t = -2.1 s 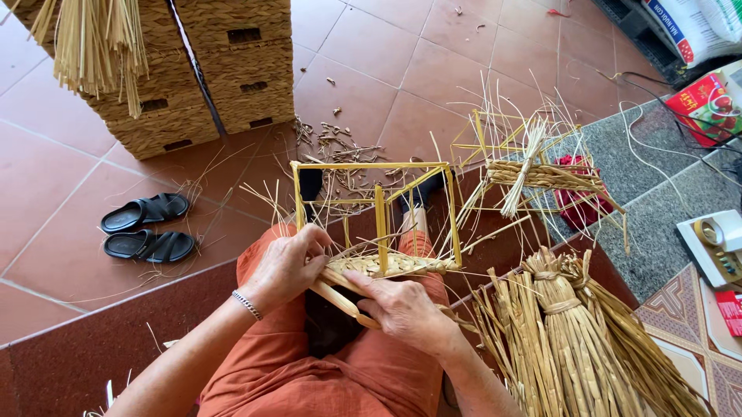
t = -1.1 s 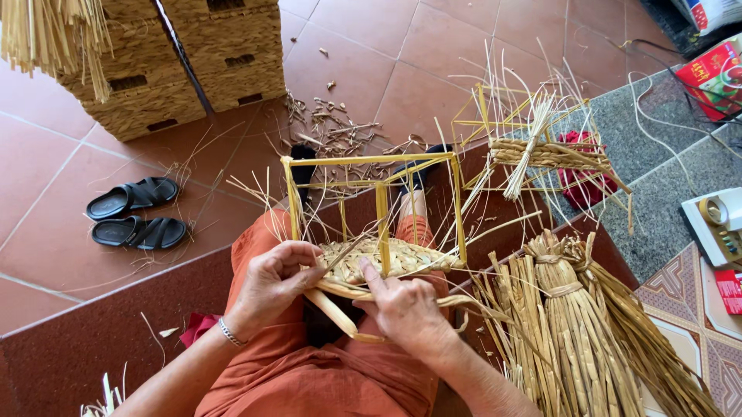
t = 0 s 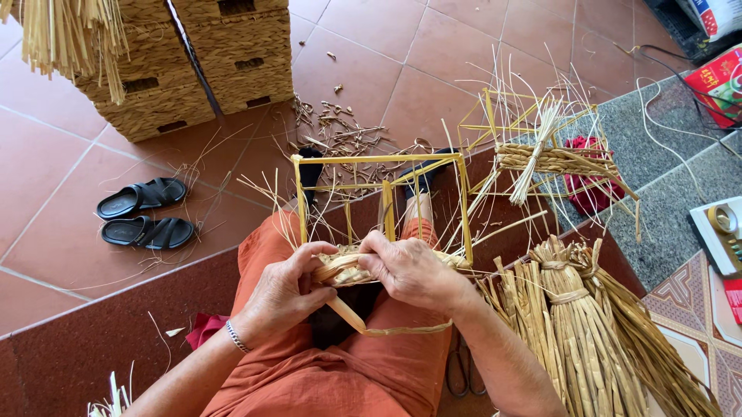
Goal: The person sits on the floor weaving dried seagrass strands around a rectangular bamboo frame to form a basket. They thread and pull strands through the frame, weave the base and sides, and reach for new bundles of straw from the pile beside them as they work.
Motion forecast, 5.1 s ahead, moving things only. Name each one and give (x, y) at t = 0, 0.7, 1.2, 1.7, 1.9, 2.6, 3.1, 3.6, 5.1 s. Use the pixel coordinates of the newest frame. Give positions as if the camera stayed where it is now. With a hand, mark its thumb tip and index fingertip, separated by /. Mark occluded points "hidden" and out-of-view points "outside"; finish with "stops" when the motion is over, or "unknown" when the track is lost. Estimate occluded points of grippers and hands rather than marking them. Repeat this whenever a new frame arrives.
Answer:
left hand: (331, 296)/(332, 250) (323, 273)/(339, 258) (325, 272)/(325, 262) (332, 281)/(336, 266) (335, 287)/(334, 272) (335, 258)/(326, 254) (334, 271)/(348, 254) (329, 315)/(347, 281) (342, 271)/(334, 254)
right hand: (361, 258)/(367, 252) (379, 273)/(382, 274) (357, 272)/(366, 266) (354, 285)/(363, 270) (355, 297)/(359, 275) (361, 299)/(370, 302) (362, 306)/(368, 289) (366, 325)/(373, 307) (376, 303)/(365, 308)

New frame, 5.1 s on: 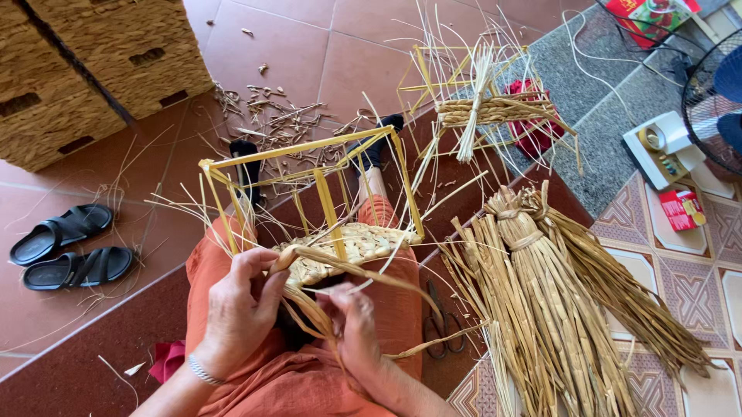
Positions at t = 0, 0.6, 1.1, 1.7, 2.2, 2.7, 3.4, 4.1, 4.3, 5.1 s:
left hand: (284, 273)/(271, 256) (302, 286)/(297, 279) (284, 259)/(276, 245) (291, 256)/(286, 242) (292, 254)/(295, 226) (306, 276)/(315, 255) (298, 270)/(322, 252) (322, 302)/(318, 277) (338, 288)/(318, 272) (337, 275)/(330, 235)
right hand: (333, 292)/(322, 301) (282, 285)/(289, 266) (289, 274)/(295, 260) (315, 285)/(326, 291) (309, 252)/(314, 246) (322, 251)/(325, 242) (320, 326)/(316, 297) (336, 263)/(340, 257) (335, 257)/(337, 263) (336, 253)/(333, 253)

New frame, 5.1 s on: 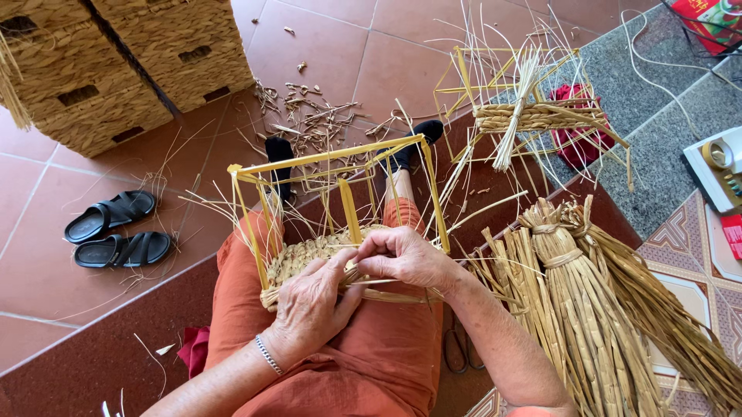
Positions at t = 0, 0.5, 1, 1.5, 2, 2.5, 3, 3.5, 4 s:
left hand: (359, 287)/(354, 246) (339, 311)/(341, 297) (348, 255)/(334, 254) (338, 253)/(329, 249) (342, 261)/(333, 234) (351, 280)/(355, 266) (339, 244)/(333, 227) (363, 292)/(349, 249) (345, 286)/(357, 264)
right hand: (360, 264)/(356, 263) (344, 273)/(370, 262) (368, 285)/(374, 289) (356, 292)/(368, 277) (395, 340)/(401, 323) (420, 257)/(426, 262) (363, 235)/(370, 240) (364, 235)/(360, 221) (398, 275)/(400, 259)

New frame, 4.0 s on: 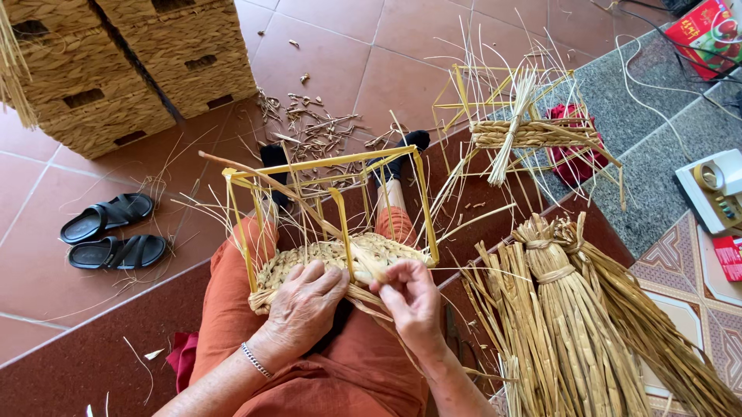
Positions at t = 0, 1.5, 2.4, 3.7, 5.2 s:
rectangular basket frame with woven base: (333, 232) (328, 231) (318, 233) stops
left hand: (333, 297)/(346, 275) (292, 302)/(300, 276) (327, 272)/(330, 257) (338, 262)/(329, 253) (345, 297)/(337, 290)
right hand: (387, 287)/(389, 272) (439, 351)/(421, 342) (393, 302)/(375, 304) (353, 323)/(345, 307) (352, 284)/(368, 284)

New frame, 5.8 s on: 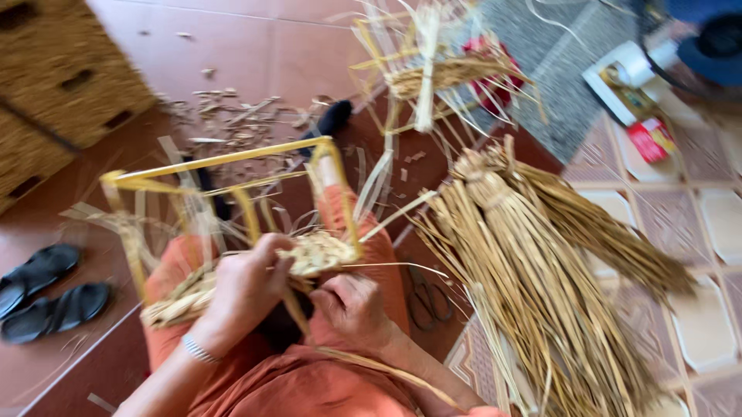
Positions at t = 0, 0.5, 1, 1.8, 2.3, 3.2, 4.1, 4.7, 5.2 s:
rectangular basket frame with woven base: (238, 237) (237, 238) (237, 232) (237, 235) (260, 227) (259, 219) stops
single dried seagrass strand: hidden hidden hidden (484, 285) (468, 283) (411, 287) (429, 295) hidden hidden
left hand: (291, 259)/(286, 247) (281, 273)/(279, 259) (279, 273)/(277, 261) (282, 274)/(279, 260) (303, 276)/(298, 269) (299, 275)/(294, 271) (302, 277)/(315, 257) (298, 268)/(296, 255) (291, 251)/(282, 238)
right hand: (313, 294)/(326, 291) (419, 215)/(422, 216) (442, 214)/(439, 216) (445, 215)/(441, 218) (420, 254)/(416, 236) (306, 266)/(312, 261) (360, 268)/(350, 264) (310, 242)/(300, 229) (352, 242)/(354, 237)

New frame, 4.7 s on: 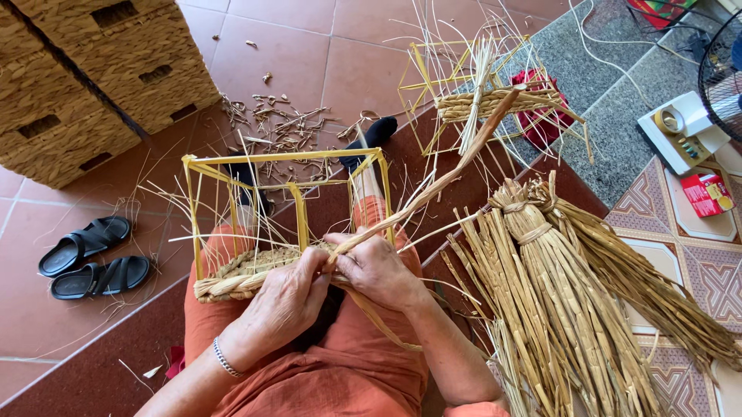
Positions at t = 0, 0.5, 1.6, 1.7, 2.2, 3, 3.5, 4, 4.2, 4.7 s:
left hand: (323, 277)/(324, 264) (319, 259)/(312, 245) (350, 272)/(342, 266) (350, 266)/(344, 260) (354, 258)/(347, 213) (351, 262)/(350, 242) (381, 274)/(368, 266) (372, 271)/(366, 265) (374, 270)/(370, 262) (372, 271)/(375, 259)
right hand: (339, 253)/(331, 238) (380, 260)/(382, 255) (375, 267)/(388, 264) (372, 280)/(386, 282) (370, 293)/(369, 295) (376, 247)/(375, 246) (391, 254)/(388, 250) (403, 279)/(398, 278) (385, 252)/(384, 251) (383, 251)/(388, 234)

